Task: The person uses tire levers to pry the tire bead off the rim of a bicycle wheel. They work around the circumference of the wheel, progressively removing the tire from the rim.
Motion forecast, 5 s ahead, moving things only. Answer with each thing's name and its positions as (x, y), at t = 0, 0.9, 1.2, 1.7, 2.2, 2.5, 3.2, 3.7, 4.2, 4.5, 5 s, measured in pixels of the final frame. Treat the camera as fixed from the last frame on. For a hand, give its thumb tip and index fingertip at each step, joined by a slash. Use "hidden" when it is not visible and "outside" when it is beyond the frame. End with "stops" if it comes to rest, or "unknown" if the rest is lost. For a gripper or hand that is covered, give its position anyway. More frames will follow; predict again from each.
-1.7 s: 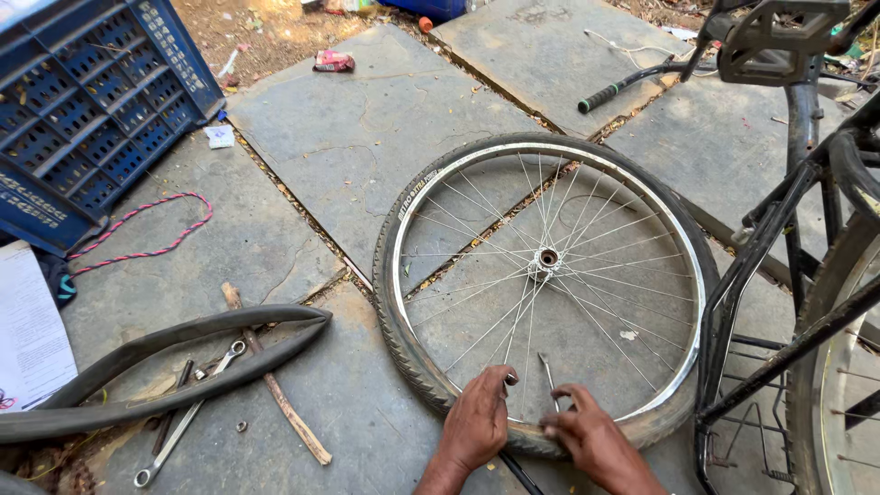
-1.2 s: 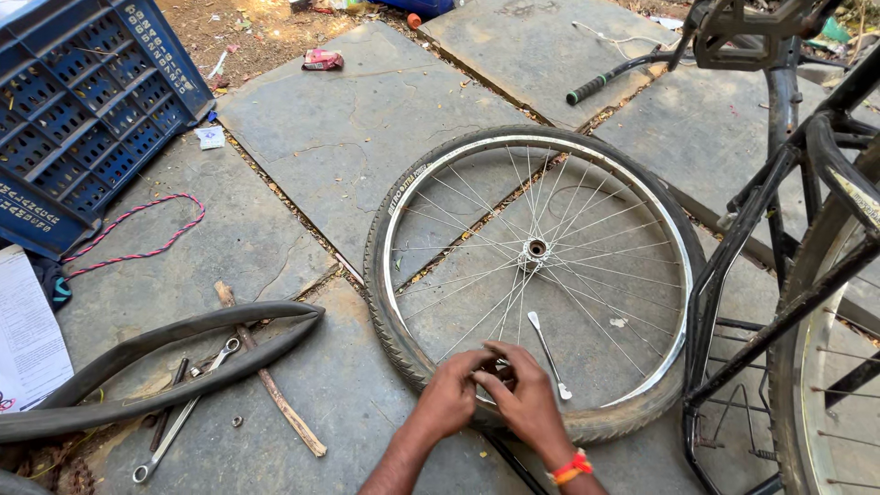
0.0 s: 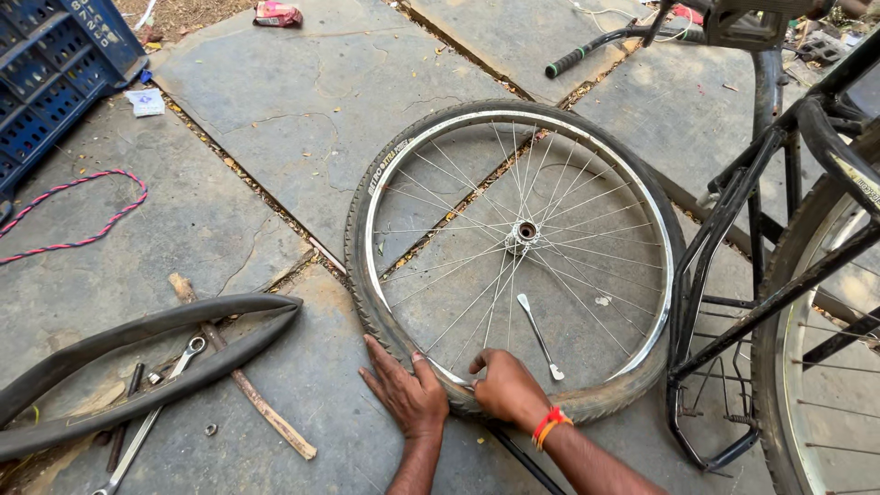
dark hooked tire lever: (470, 384) (454, 391) (454, 389) (449, 387) (444, 386) (449, 385) (444, 376) stops
left hand: (417, 355)/(365, 339) (380, 319)/(347, 324) (376, 322)/(348, 322) (397, 322)/(344, 324) (386, 322)/(340, 319) (389, 329)/(336, 321) (398, 338)/(364, 329) (396, 342)/(372, 323) (404, 349)/(371, 309) (412, 411)/(421, 363) (404, 383)/(420, 361)
right hand: (478, 385)/(478, 373) (459, 393)/(449, 384) (459, 392)/(450, 386) (452, 411)/(446, 401) (453, 384)/(449, 393) (452, 382)/(449, 384) (454, 380)/(445, 379) (453, 377)/(443, 381) (463, 371)/(448, 369) (459, 369)/(448, 365) (462, 377)/(453, 375)

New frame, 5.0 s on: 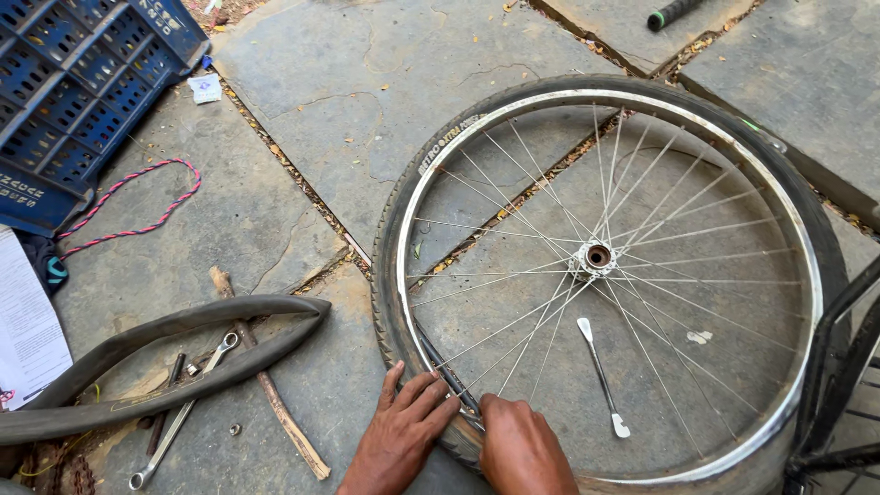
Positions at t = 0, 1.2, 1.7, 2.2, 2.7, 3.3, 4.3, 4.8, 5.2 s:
silver tire lever: (602, 377) (602, 377) (593, 361) (491, 369) (458, 349) (434, 340) (424, 352) (438, 348) (418, 347)
dark hooked tire lever: (474, 417) (502, 427) (494, 434) (494, 443) (490, 440) (499, 448) (506, 449) (505, 454) (503, 459)
bicycle wheel with tire: (594, 260) (613, 262) (593, 260) (600, 258) (601, 252) (599, 260) (597, 266) (600, 265) (593, 267)
left hand: (432, 421)/(452, 397) (505, 453)/(501, 412) (471, 464)/(490, 413) (479, 458)/(490, 424) (472, 468)/(485, 425) (480, 456)/(492, 428) (482, 415)/(483, 377) (482, 454)/(495, 424) (473, 416)/(487, 385)
right hand: (498, 429)/(489, 421) (564, 372)/(572, 369) (605, 387)/(610, 374) (508, 390)/(499, 370) (462, 345)/(465, 350) (444, 336)/(437, 346) (418, 389)/(426, 367) (444, 357)/(442, 336) (426, 373)/(429, 364)

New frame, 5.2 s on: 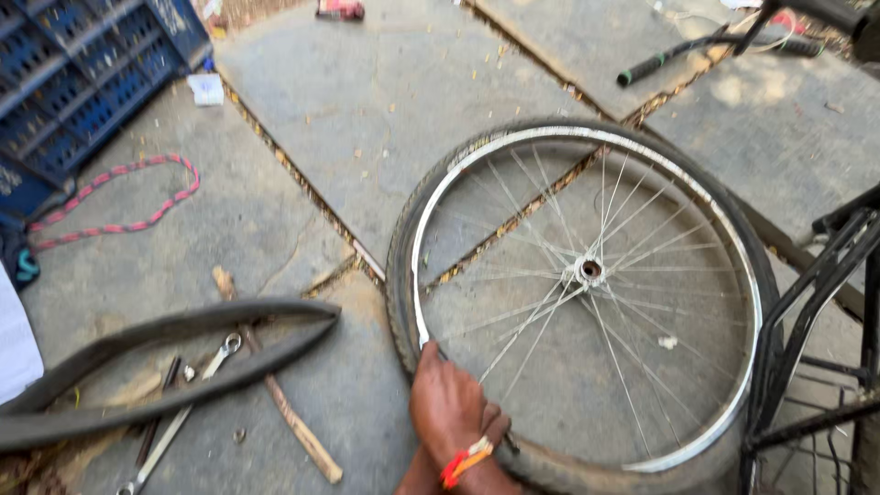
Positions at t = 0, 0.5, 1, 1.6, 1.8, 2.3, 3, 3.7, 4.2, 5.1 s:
silver tire lever: (428, 344) (419, 348) (410, 352) (410, 352) (416, 356) (420, 355) hidden hidden (559, 413) (549, 392)
dark hooked tire lever: (512, 443) (510, 440) (509, 438) (517, 427) (521, 436) (494, 415) (461, 390) (465, 405) (464, 390) (465, 377)
bicycle wheel with tire: (588, 272) (595, 271) (584, 269) (594, 265) (601, 271) (602, 272) (604, 274) (604, 285) (602, 273) (600, 257)
left hand: (482, 406)/(494, 377) (477, 447)/(495, 417) (479, 443)/(502, 411) (533, 470)/(514, 411) (548, 443)/(517, 421) (496, 371)/(494, 386) (467, 416)/(463, 433) (470, 425)/(462, 452) (463, 411)/(461, 442) (466, 401)/(464, 432)
right hand: (433, 368)/(435, 361) (453, 390)/(454, 373) (374, 384)/(394, 390) (379, 400)/(388, 396) (375, 406)/(383, 398) (386, 410)/(391, 403) (433, 320)/(438, 320) (497, 404)/(497, 401) (587, 419)/(577, 413) (555, 373)/(570, 376)

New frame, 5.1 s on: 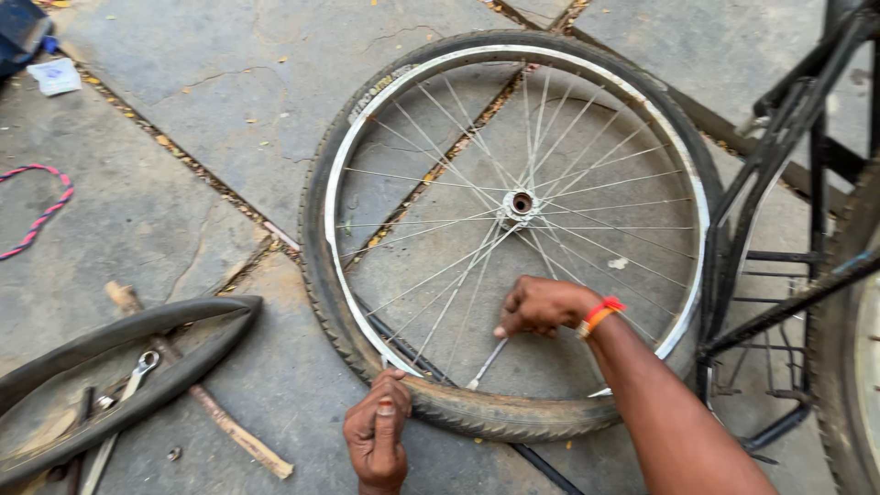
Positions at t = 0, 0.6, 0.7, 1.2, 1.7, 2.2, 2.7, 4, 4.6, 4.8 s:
silver tire lever: (492, 357) (483, 352) (486, 350) (486, 376) (486, 401) (491, 421) (481, 398) (458, 414) (470, 414) (471, 422)
dark hooked tire lever: (386, 367) (392, 365) (392, 360) hidden hidden hidden hidden hidden (376, 382) (377, 384)
bicycle wheel with tire: (518, 206) (533, 205) (532, 200) (528, 209) (522, 209) (524, 211) (526, 216) (517, 234) (519, 228) (518, 227)
left hand: (387, 395)/(393, 426) (387, 391)/(395, 425) (387, 388)/(394, 423) (429, 390)/(427, 407) (441, 384)/(440, 404) (453, 383)/(453, 401) (441, 390)/(441, 406) (367, 385)/(353, 382) (363, 394)/(357, 389) (364, 394)/(357, 389)
right hand: (498, 335)/(516, 335) (469, 317)/(481, 339) (490, 302)/(483, 331) (545, 365)/(517, 389) (541, 413)/(513, 419) (527, 439)/(498, 447) (488, 382)/(469, 382) (465, 408)/(472, 427) (476, 415)/(473, 411) (485, 425)/(472, 416)

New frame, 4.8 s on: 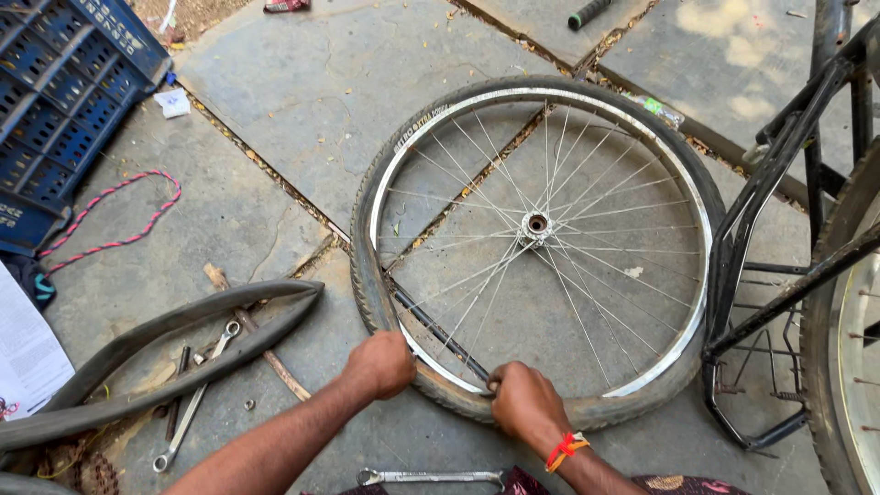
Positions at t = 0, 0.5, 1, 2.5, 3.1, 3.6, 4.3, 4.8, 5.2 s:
silver tire lever: (491, 389) (490, 387) (484, 368) (457, 372) (467, 389) (455, 390) (464, 396) (454, 382) (454, 392)
dark hooked tire lever: (413, 355) (412, 358) (415, 351) (398, 322) (401, 321) (400, 328) (404, 365) (409, 374) (414, 381)
left hand: (401, 361)/(396, 359) (407, 361)/(396, 356) (401, 359)/(397, 353) (403, 358)/(400, 349) (406, 358)/(404, 351) (408, 358)/(405, 353) (401, 364)/(393, 366) (414, 375)/(410, 375) (435, 363)/(444, 375)
right hand: (502, 391)/(492, 385) (492, 378)/(498, 380) (502, 362)/(494, 362) (480, 368)/(483, 373) (470, 387)/(471, 407) (458, 397)/(466, 414) (470, 404)/(486, 407) (458, 387)/(471, 391) (455, 401)/(461, 408)

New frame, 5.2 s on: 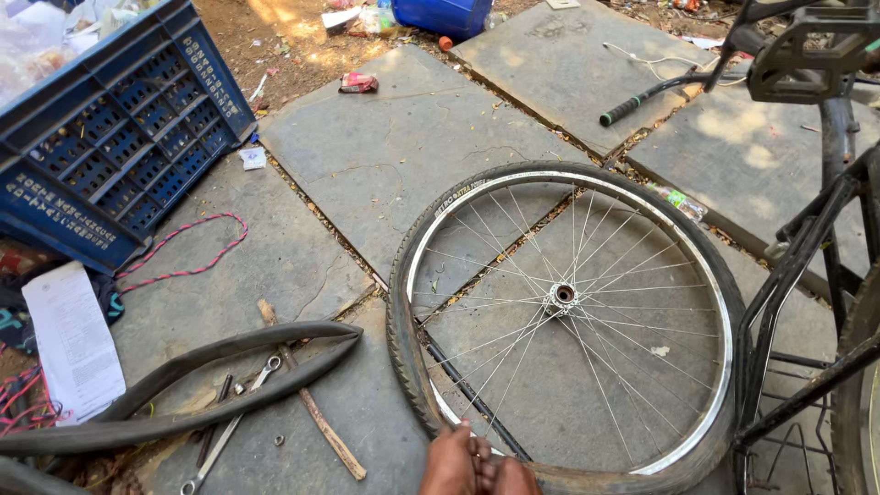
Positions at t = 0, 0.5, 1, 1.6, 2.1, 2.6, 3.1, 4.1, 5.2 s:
silver tire lever: (486, 457) (487, 470) (482, 465) (491, 476) (490, 467) (489, 459) (495, 473) (503, 428) (487, 456)
dark hooked tire lever: (459, 432) (467, 442) (466, 412) stops
left hand: (471, 424)/(478, 437) (480, 451)/(473, 429) (468, 454)/(408, 434) (441, 419)/(414, 423) (441, 412)/(424, 422) (438, 416)/(420, 421) (438, 414)/(415, 418) (444, 423)/(401, 421) (397, 315)/(380, 328)
right hand: (486, 468)/(491, 477) (492, 479)/(498, 482) (488, 466)/(500, 488) (503, 463)/(504, 478) (499, 469)/(499, 490) (505, 466)/(512, 468) (506, 477)/(511, 471) (531, 428)/(521, 425) (502, 463)/(499, 449)

